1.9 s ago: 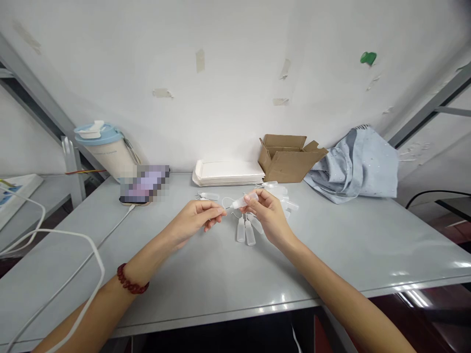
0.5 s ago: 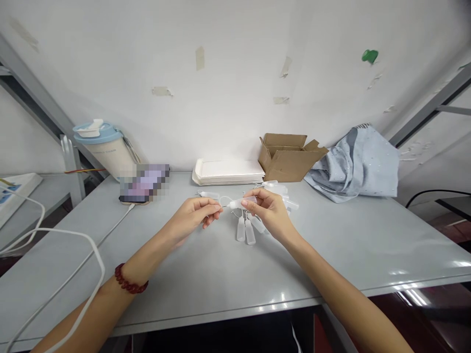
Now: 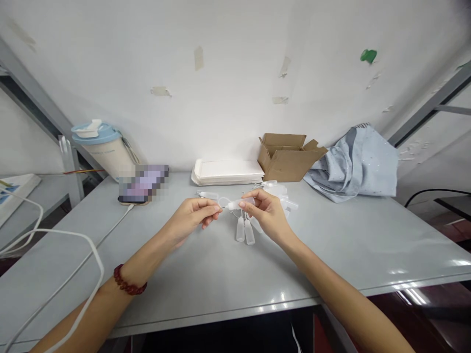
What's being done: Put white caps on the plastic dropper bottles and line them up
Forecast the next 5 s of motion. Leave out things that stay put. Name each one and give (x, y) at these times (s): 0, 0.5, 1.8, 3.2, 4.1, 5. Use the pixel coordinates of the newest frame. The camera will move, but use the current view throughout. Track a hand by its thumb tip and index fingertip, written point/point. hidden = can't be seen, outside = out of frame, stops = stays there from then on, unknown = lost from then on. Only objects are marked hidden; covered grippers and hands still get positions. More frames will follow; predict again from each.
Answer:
translucent plastic dropper bottle with white cap: (235, 205) (235, 204) (233, 206) (233, 205) (207, 212) (208, 214)
translucent plastic dropper bottle with white cap: (240, 229) (240, 229) (240, 229) (240, 229) (240, 229) (234, 221)
left hand: (220, 207)/(219, 217) (221, 206)/(222, 217) (222, 209)/(221, 218) (221, 204)/(221, 216) (199, 204)/(193, 214) (202, 201)/(201, 207)
right hand: (240, 202)/(243, 201) (241, 200)/(243, 201) (241, 202)/(240, 210) (243, 199)/(242, 209) (233, 224)/(241, 231) (235, 227)/(246, 230)

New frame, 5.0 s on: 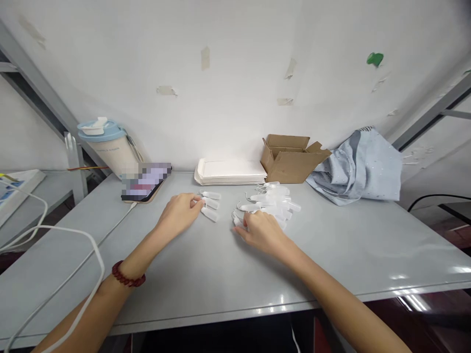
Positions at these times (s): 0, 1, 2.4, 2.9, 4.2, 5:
translucent plastic dropper bottle with white cap: (238, 222) (235, 222) (233, 226) (233, 226) (229, 219) (228, 220)
left hand: (204, 201)/(203, 207) (222, 210)/(221, 217) (225, 211)/(219, 225) (225, 212)/(219, 225) (222, 205)/(218, 216) (223, 208)/(218, 220)

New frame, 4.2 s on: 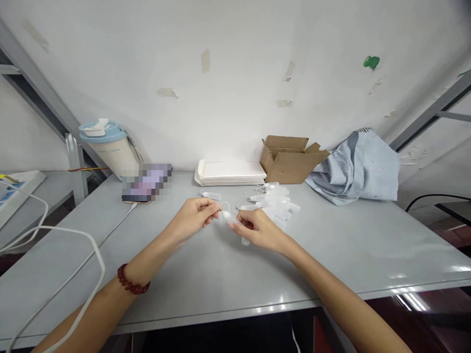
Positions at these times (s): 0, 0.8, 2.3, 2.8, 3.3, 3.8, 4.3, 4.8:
translucent plastic dropper bottle with white cap: (230, 219) (229, 220) (230, 216) (212, 202) (211, 205) (212, 205) (212, 205) hidden
translucent plastic dropper bottle with white cap: (246, 241) (246, 241) (246, 241) (246, 241) (246, 241) (246, 233) (242, 225) (237, 227)
left hand: (222, 205)/(219, 216) (224, 208)/(218, 219) (221, 207)/(218, 218) (202, 194)/(198, 202) (203, 202)/(200, 208) (197, 198)/(197, 203) (204, 195)/(204, 198) (222, 207)/(226, 205)
right hand: (231, 224)/(248, 231) (230, 227)/(249, 232) (231, 219)/(244, 227) (242, 220)/(255, 231) (243, 227)/(259, 236) (244, 227)/(257, 238) (243, 228)/(254, 235) (237, 229)/(248, 235)

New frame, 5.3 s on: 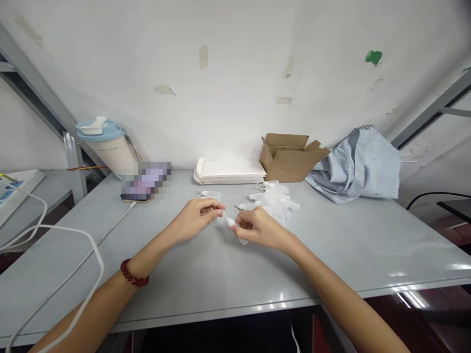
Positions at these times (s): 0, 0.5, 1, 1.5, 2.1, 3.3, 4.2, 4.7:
translucent plastic dropper bottle with white cap: (234, 226) (234, 213) (238, 208) (236, 209) (236, 210) stops
left hand: (224, 211)/(226, 211) (220, 205)/(219, 209) (221, 206)/(217, 213) (223, 206)/(222, 214) (224, 208)/(223, 216) (227, 211)/(225, 219) (224, 205)/(224, 217) (226, 213)/(224, 222)
right hand: (236, 229)/(243, 235) (239, 211)/(239, 221) (235, 211)/(234, 214) (236, 209)/(242, 221) (236, 209)/(241, 222) (234, 212)/(239, 226) (234, 209)/(239, 224) (233, 212)/(238, 229)

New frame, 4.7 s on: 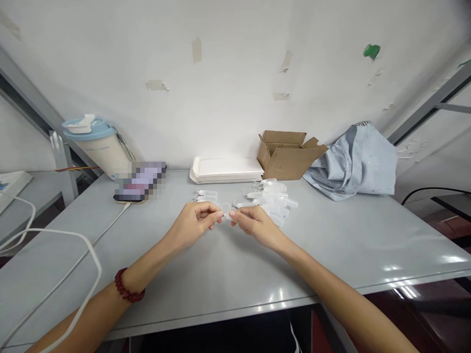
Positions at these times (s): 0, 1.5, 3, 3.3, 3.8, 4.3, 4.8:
translucent plastic dropper bottle with white cap: (232, 213) (209, 191) hidden hidden hidden hidden hidden
translucent plastic dropper bottle with white cap: hidden (242, 205) (235, 204) (234, 207) (233, 209) (233, 210) (230, 213)
left hand: (224, 213)/(222, 222) (198, 192)/(196, 198) (218, 206)/(219, 208) (220, 205)/(219, 212) (221, 205)/(219, 214) (222, 207)/(219, 216) (223, 211)/(221, 219)
right hand: (230, 212)/(236, 229) (244, 210)/(242, 208) (244, 202)/(237, 196) (243, 202)/(236, 198) (241, 203)/(234, 198) (241, 204)/(234, 199) (239, 210)/(231, 205)

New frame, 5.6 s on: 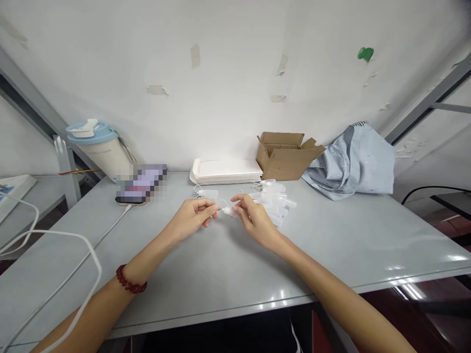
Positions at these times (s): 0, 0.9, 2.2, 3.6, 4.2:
translucent plastic dropper bottle with white cap: (229, 211) (227, 214) (209, 201) hidden hidden
translucent plastic dropper bottle with white cap: hidden hidden (251, 229) (237, 223) (236, 219)
left hand: (220, 206)/(218, 217) (223, 212)/(220, 220) (200, 196)/(197, 203) (223, 214)/(222, 219) (224, 210)/(222, 221)
right hand: (237, 207)/(231, 202) (233, 213)/(228, 207) (244, 218)/(254, 221) (235, 222)/(242, 227) (238, 217)/(248, 229)

